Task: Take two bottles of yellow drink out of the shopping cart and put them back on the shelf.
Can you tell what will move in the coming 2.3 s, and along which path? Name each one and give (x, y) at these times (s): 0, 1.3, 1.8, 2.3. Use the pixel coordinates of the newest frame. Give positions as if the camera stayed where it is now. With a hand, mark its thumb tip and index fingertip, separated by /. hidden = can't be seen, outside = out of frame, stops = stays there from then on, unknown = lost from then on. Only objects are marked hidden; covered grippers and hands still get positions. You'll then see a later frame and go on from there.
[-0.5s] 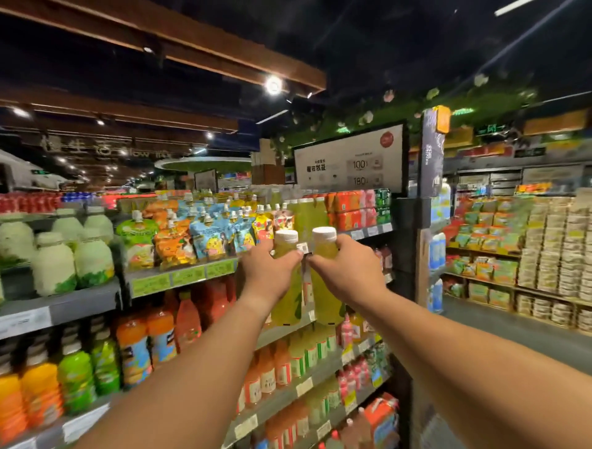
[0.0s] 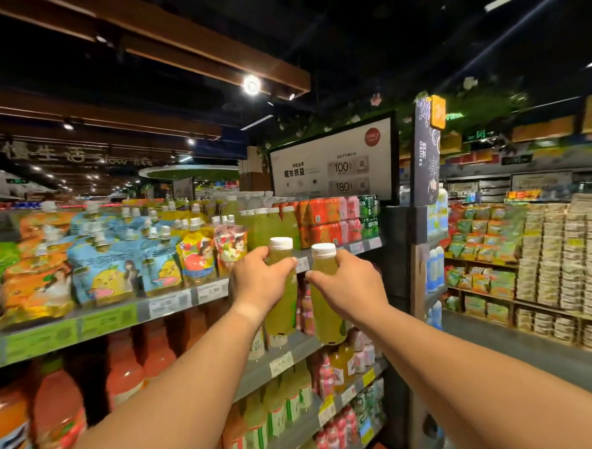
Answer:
yellow drink bottle with white cap: (281, 289) (291, 232) (284, 235) (292, 231)
yellow drink bottle with white cap: (327, 294) (304, 229) (298, 232) (305, 229)
left hand: (297, 254)/(281, 255) (297, 217)/(286, 219) (287, 218)/(270, 218) (297, 217)/(281, 214)
right hand: (307, 266)/(324, 262) (299, 219)/(306, 216) (293, 220)/(299, 217) (302, 222)/(307, 214)

